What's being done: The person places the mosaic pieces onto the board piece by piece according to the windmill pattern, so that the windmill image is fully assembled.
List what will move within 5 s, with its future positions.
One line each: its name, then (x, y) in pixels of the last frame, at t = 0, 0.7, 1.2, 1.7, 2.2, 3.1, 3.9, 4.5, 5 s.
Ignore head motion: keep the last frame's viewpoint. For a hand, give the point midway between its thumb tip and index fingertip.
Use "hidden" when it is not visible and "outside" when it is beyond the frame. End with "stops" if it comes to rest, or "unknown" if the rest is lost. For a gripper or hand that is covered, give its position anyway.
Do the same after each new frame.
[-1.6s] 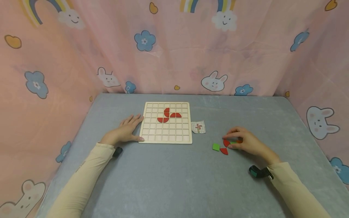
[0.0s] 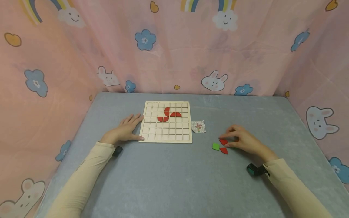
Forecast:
red quarter-circle mosaic piece: (223, 142) (223, 141) (221, 139) (217, 135) (209, 131) (191, 124) (178, 120) (173, 120) (172, 119)
right hand: (226, 142) (226, 142) (224, 139) (219, 136) (212, 133) (193, 125) (181, 120) (177, 119) (175, 119)

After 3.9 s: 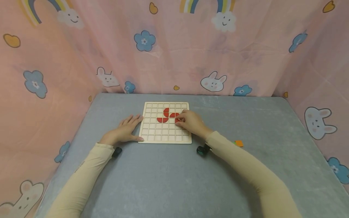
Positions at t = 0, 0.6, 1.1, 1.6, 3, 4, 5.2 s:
right hand: (180, 121) (176, 120) (174, 120) (174, 120) (175, 120) (179, 119) (223, 143)

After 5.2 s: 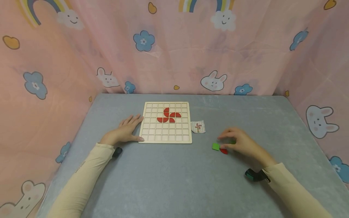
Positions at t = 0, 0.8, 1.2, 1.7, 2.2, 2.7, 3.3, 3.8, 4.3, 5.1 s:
red quarter-circle mosaic piece: (224, 151) (224, 150) (224, 150) (224, 150) (223, 150) (223, 148) (223, 147) (222, 142) (210, 136) (187, 128)
right hand: (223, 143) (229, 151) (229, 151) (229, 151) (229, 150) (227, 147) (225, 148) (224, 143) (212, 137) (189, 129)

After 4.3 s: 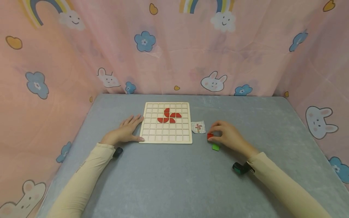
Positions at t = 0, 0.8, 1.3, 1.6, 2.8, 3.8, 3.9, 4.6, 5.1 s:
red quarter-circle mosaic piece: (210, 136) (188, 128) (176, 125) (173, 125) stops
right hand: (212, 137) (189, 129) (179, 126) (176, 125) (175, 126) (175, 126) (175, 126) (201, 123) (227, 132)

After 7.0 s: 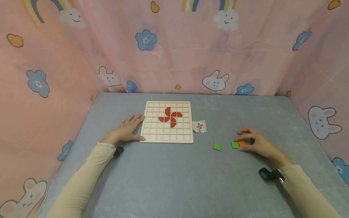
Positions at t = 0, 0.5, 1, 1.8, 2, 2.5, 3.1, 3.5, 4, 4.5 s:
green square mosaic piece: (235, 145) (235, 144) (235, 144) (234, 141) (232, 140) (223, 135) (207, 132) (195, 130) (180, 129) (171, 127)
right hand: (240, 145) (240, 145) (240, 144) (238, 140) (236, 139) (228, 135) (212, 132) (200, 130) (186, 129) (176, 127)

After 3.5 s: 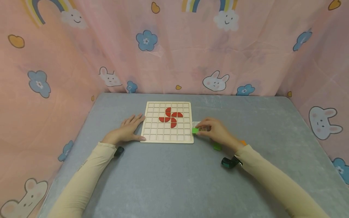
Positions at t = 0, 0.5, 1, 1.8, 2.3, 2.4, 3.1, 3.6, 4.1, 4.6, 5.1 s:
green square mosaic piece: (195, 131) (181, 129) (171, 127) (167, 125) stops
right hand: (201, 131) (186, 129) (177, 127) (172, 125) stops

